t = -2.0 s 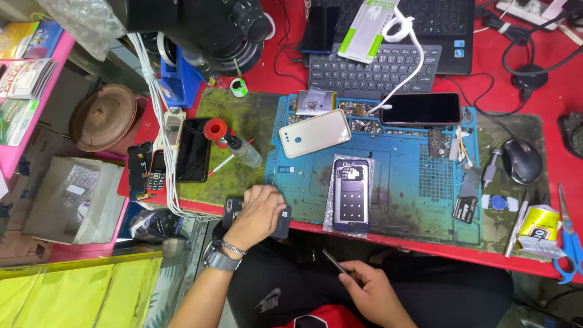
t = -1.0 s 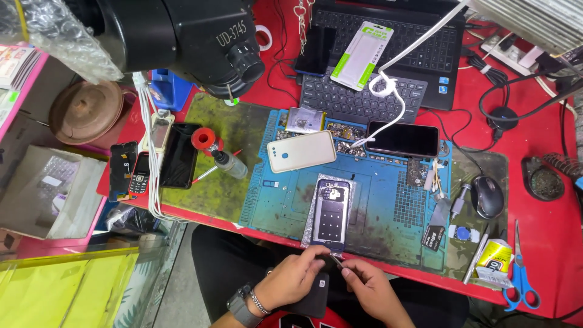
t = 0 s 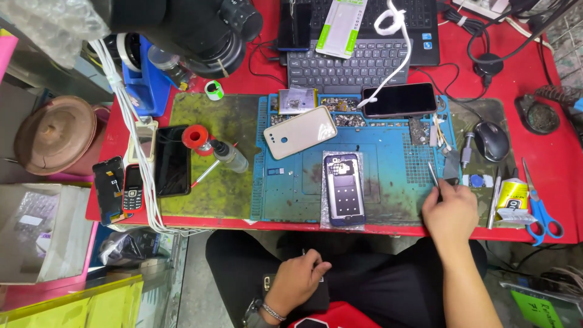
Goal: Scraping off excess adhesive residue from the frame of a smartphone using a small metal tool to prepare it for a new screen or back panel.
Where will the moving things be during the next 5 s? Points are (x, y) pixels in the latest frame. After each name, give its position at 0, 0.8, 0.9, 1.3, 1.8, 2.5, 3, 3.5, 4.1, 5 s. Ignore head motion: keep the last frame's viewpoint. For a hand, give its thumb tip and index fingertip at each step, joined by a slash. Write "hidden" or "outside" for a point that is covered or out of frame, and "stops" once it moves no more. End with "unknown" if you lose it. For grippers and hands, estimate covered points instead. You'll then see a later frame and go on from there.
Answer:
dark phone back cover: (302, 293) (329, 289) (329, 290) (333, 291) (338, 290) (333, 288) stops
left hand: (329, 265)/(317, 267) (332, 263)/(338, 267) (332, 264)/(340, 264) (338, 267)/(335, 270) (336, 266)/(336, 268) (328, 264)/(335, 264) (335, 264)/(336, 265) (332, 266)/(334, 268) (331, 264)/(335, 267) (333, 263)/(336, 264)
right hand: (436, 191)/(440, 179) (337, 271)/(342, 282) (339, 270)/(346, 281) (343, 272)/(350, 284) (343, 272)/(347, 281) (338, 274)/(333, 270) (342, 271)/(344, 278) (341, 271)/(342, 279) (339, 272)/(337, 278) (341, 271)/(340, 275)

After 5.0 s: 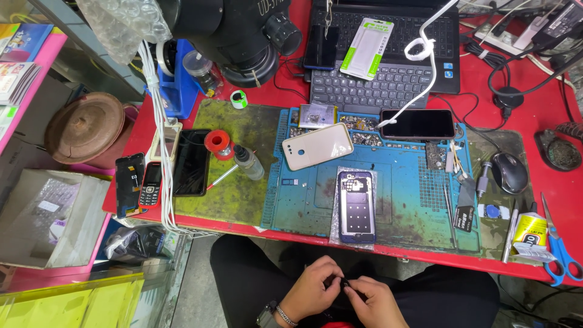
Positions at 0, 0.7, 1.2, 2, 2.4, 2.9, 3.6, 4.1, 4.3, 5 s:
dark phone back cover: (338, 304) (338, 304) (337, 299) (337, 300) (337, 301) (338, 298) (337, 298) (335, 292) (341, 282) (344, 280)
left hand: (339, 279)/(342, 280) (342, 283)/(345, 276) (338, 276)/(343, 276) (332, 280)/(335, 279) (332, 280)/(335, 279) (339, 278)/(339, 277) (332, 278)/(336, 278) (322, 268)/(330, 264) (310, 255)/(294, 269) (303, 257)/(312, 255)
right hand: (346, 289)/(344, 293) (346, 288)/(342, 292) (346, 289)/(345, 295) (344, 291)/(340, 293) (344, 291)/(340, 293) (347, 287)/(343, 289) (345, 289)/(338, 285) (351, 284)/(351, 288) (366, 278)/(371, 289) (381, 279)/(380, 275)

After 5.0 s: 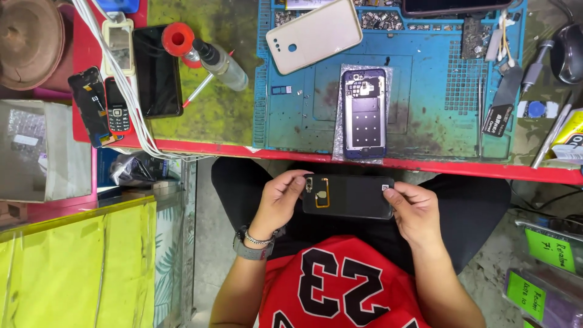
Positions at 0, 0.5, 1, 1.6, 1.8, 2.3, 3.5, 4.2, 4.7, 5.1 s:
dark phone back cover: (348, 196) (348, 225) (341, 230) (346, 217) (349, 220) (347, 217) (346, 216) (365, 202) (445, 85) (436, 88)
left hand: (301, 176)/(311, 173) (335, 203)/(339, 205) (334, 199)/(335, 207) (330, 193)/(328, 200) (328, 204)/(330, 203) (329, 205)/(328, 201) (329, 202)/(325, 202) (328, 192)/(330, 190) (314, 158)/(335, 141) (354, 119)/(385, 122)
right hand: (388, 192)/(387, 188) (348, 208)/(346, 204) (344, 207)/(346, 207) (355, 199)/(357, 208) (354, 204)/(358, 211) (351, 204)/(355, 210) (352, 204)/(355, 208) (384, 189)/(382, 193) (464, 109)/(478, 87) (458, 110)/(473, 90)

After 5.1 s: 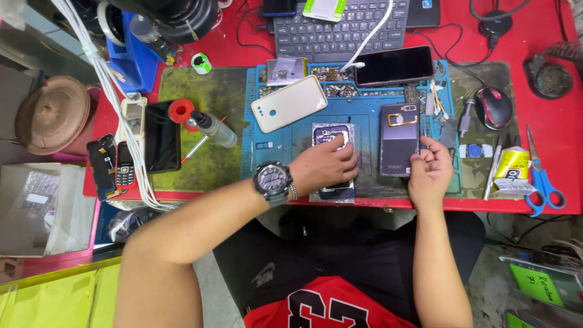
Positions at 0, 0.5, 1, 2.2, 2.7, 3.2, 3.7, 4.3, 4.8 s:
dark phone back cover: (399, 139) (399, 141) (413, 136) (408, 139) (404, 138) (398, 135) stops
blue opened smartphone frame: (333, 162) (332, 166) (341, 169) (345, 173) (346, 174) (346, 174) (346, 174) (346, 174) (342, 168)
bubble wrap sheet: (332, 163) (334, 164) (341, 169) (342, 172) (342, 173) (342, 173) (342, 173) (342, 173) (337, 168)
gray precision screwdriver: (465, 118) (465, 118) (465, 118) (465, 118) (465, 118) (465, 118) (472, 112) (483, 119) (373, 157)
left hand: (328, 167)/(354, 168) (335, 169)/(347, 175) (322, 183)/(356, 158) (320, 196)/(317, 156) (267, 166)/(269, 160) (289, 171)/(290, 170) (291, 165)/(293, 167) (300, 160)/(301, 172) (341, 173)/(354, 161)
right hand: (416, 156)/(424, 140) (416, 158)/(422, 141) (428, 157)/(441, 141) (424, 156)/(439, 139) (424, 152)/(427, 140) (467, 157)/(469, 149) (465, 119)/(475, 132) (477, 122)/(480, 141) (373, 160)/(370, 151)

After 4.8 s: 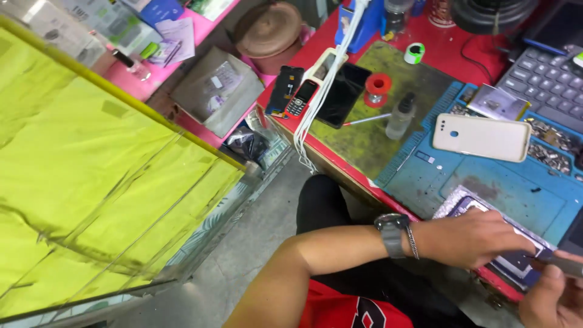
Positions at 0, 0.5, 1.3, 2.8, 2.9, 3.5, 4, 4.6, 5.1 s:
blue opened smartphone frame: (501, 244) (502, 248) (520, 252) (512, 256) (512, 256) (512, 256) (513, 255) (513, 256) (519, 256)
bubble wrap sheet: (496, 240) (496, 244) (517, 247) stops
gray precision screwdriver: (563, 264) (554, 276) (571, 288) outside outside outside outside stops
left hand: (495, 247)/(530, 250) (514, 266)/(542, 260) (526, 275)/(558, 269) (513, 308)/(551, 295) (513, 308)/(552, 295) (512, 307)/(552, 296) (513, 308)/(552, 296) (507, 310)/(551, 297) (493, 290)/(516, 278)
right hand: (556, 266)/(556, 255) (543, 269)/(551, 265) (544, 290)/outside outside outside outside outside outside outside

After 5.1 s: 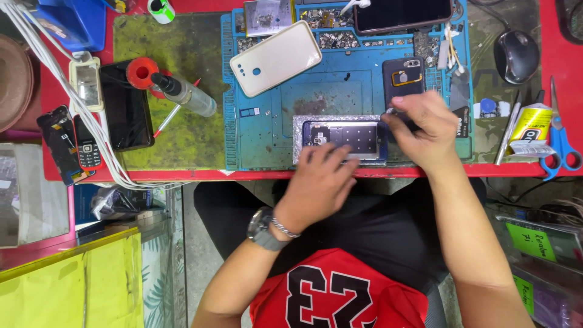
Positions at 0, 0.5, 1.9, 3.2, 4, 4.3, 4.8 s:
gray precision screwdriver: (394, 113) (389, 115) (396, 112) (388, 112) (391, 119) (389, 122) (415, 107)
left hand: (349, 181)/(354, 161) (271, 149)/(274, 143) (368, 137)/(373, 125) (366, 136)/(371, 123) (368, 135)/(370, 119) (368, 137)/(370, 121) (377, 143)/(379, 134)
right hand: (384, 113)/(387, 100) (386, 113)/(389, 100) (389, 117)/(399, 95) (383, 117)/(389, 94) (379, 129)/(404, 100) (378, 130)/(399, 102) (402, 115)/(426, 88)

